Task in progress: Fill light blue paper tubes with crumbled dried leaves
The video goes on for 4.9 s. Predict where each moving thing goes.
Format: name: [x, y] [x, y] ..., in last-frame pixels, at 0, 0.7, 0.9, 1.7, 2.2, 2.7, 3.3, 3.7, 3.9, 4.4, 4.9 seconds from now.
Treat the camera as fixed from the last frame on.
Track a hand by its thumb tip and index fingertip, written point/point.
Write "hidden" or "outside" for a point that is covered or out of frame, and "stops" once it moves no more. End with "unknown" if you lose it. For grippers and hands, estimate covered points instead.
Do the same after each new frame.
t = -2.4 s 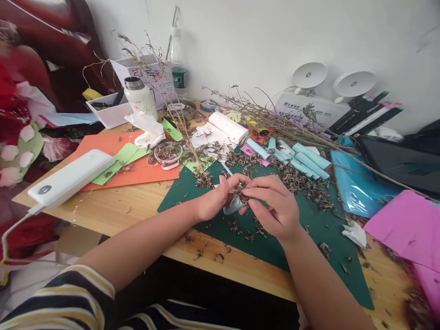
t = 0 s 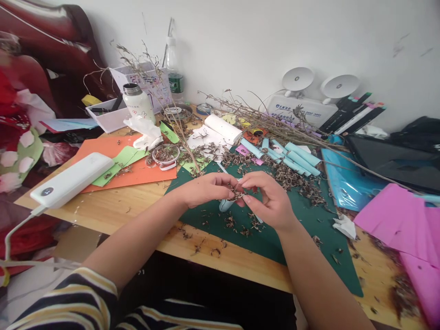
left hand: [235, 198]/[242, 194] [234, 189]/[235, 185] [235, 190]/[235, 188] [235, 192]/[236, 188] [233, 187]/[235, 186] [239, 188]/[230, 182] [239, 192]/[234, 187] [233, 185]/[232, 186] [233, 185]/[229, 187] [235, 195]/[237, 194] [236, 189]/[236, 179]
right hand: [246, 196]/[244, 192] [242, 197]/[235, 194] [243, 197]/[236, 193] [239, 195]/[237, 196] [245, 189]/[239, 178] [244, 190]/[237, 188] [243, 196]/[238, 192] [239, 197]/[239, 195] [240, 195]/[239, 193] [239, 195]/[237, 193] [235, 198]/[233, 195]

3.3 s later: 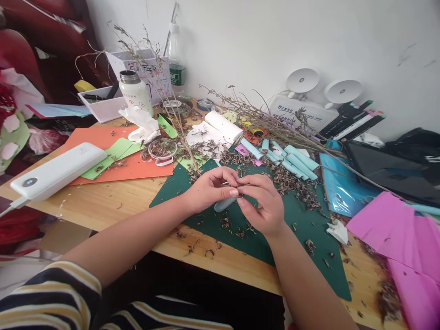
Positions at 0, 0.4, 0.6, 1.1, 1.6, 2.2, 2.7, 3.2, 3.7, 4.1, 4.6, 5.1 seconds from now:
left hand: [238, 194]/[233, 188] [232, 186]/[230, 186] [232, 186]/[228, 188] [233, 196]/[236, 196] [234, 190]/[235, 179] [230, 195]/[235, 179] [232, 190]/[236, 178] [238, 189]/[242, 179] [238, 201]/[252, 201] [239, 194]/[237, 200] [238, 196]/[239, 210] [237, 189]/[231, 209]
right hand: [241, 198]/[237, 193] [238, 198]/[237, 197] [239, 197]/[238, 195] [238, 196]/[236, 194] [233, 199]/[232, 197] [231, 201]/[229, 199] [232, 201]/[230, 202] [230, 200]/[228, 201] [311, 183]/[356, 175] [280, 180]/[282, 173] [277, 175]/[279, 167] [261, 179]/[256, 177]

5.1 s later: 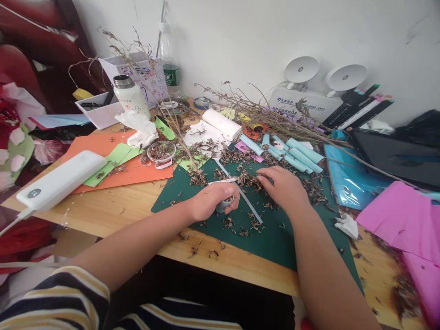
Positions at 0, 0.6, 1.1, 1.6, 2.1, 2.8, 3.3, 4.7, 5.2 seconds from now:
pinch of dried leaves: hidden [246, 181] [246, 177] [251, 172] [239, 186] [231, 193] [231, 191] hidden hidden
left hand: [237, 189]/[232, 210] [229, 181]/[235, 207] [218, 180]/[239, 194] [218, 177]/[240, 193] [218, 177]/[241, 195] [223, 181]/[240, 197] [223, 179]/[239, 197] [218, 174]/[225, 175] [223, 169]/[228, 181]
right hand: [262, 176]/[257, 174] [242, 182]/[244, 179] [251, 178]/[249, 179] [254, 173]/[246, 166] [252, 186]/[243, 185] [236, 203]/[235, 204] [239, 197]/[233, 201] [216, 227]/[205, 190] [214, 226]/[205, 207]

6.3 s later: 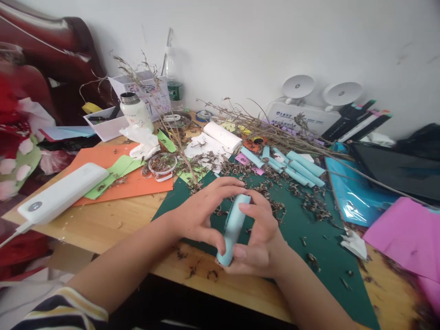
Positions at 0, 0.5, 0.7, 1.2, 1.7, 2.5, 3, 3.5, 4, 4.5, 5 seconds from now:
light blue paper tube: [233, 229] [227, 219] [231, 209] [235, 214] [230, 213] [230, 222] [228, 220] [228, 220] [228, 220] [225, 223] [225, 225]
pinch of dried leaves: hidden hidden [233, 196] [238, 210] hidden hidden hidden hidden hidden hidden hidden
pinch of dried leaves: hidden hidden hidden hidden hidden hidden [253, 195] [257, 190] [251, 201] [233, 204] [234, 204]
left hand: [233, 251]/[250, 196] [241, 206]/[244, 198] [240, 210]/[241, 201] [241, 221]/[250, 210] [236, 218]/[247, 210] [229, 214]/[233, 218] [234, 213]/[239, 208] [235, 213]/[235, 211] [235, 211]/[236, 207] [236, 212]/[233, 193] [238, 214]/[227, 201]
right hand: [223, 245]/[224, 251] [214, 260]/[206, 237] [233, 263]/[256, 208] [241, 221]/[236, 204] [239, 218]/[236, 215] [287, 186]/[283, 188] [254, 195]/[252, 191] [258, 191]/[254, 187] [258, 197]/[252, 194] [244, 219]/[235, 209] [242, 209]/[237, 202]

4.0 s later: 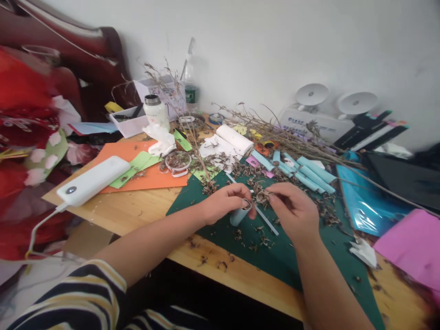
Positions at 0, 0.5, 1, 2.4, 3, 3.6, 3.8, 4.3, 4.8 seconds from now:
pinch of dried leaves: [262, 197] [246, 198] [247, 198] [246, 201] [245, 210] [248, 200] [247, 205] [248, 201] [247, 201]
left hand: [248, 205]/[248, 202] [249, 205]/[246, 189] [251, 207]/[240, 196] [241, 199]/[245, 189] [242, 210]/[245, 211] [248, 209]/[255, 197] [247, 211]/[256, 198] [251, 210]/[248, 197] [250, 209]/[246, 203]
right hand: [269, 195]/[264, 191] [256, 212]/[248, 203] [255, 203]/[251, 196] [245, 214]/[248, 214] [244, 217]/[246, 224] [249, 211]/[265, 207] [241, 216]/[245, 188] [245, 215]/[248, 198] [247, 211]/[251, 209]

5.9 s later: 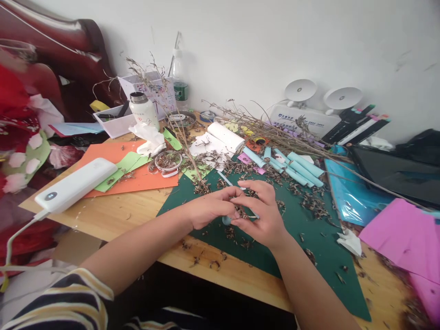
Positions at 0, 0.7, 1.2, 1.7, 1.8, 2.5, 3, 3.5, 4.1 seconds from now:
pinch of dried leaves: [239, 211] [243, 204] [238, 201] hidden hidden hidden hidden hidden hidden
left hand: [238, 216]/[244, 205] [243, 212]/[239, 208] [241, 203]/[236, 197] [238, 207]/[236, 208] [239, 212]/[234, 212] [240, 211]/[232, 206] [240, 210]/[238, 209] [241, 217]/[239, 204] [232, 212]/[235, 206]
right hand: [233, 218]/[233, 202] [245, 203]/[247, 200] [243, 207]/[240, 202] [240, 211]/[236, 205] [238, 214]/[234, 207] [239, 213]/[245, 213] [243, 217]/[244, 193] [235, 204]/[234, 184] [237, 206]/[234, 184]

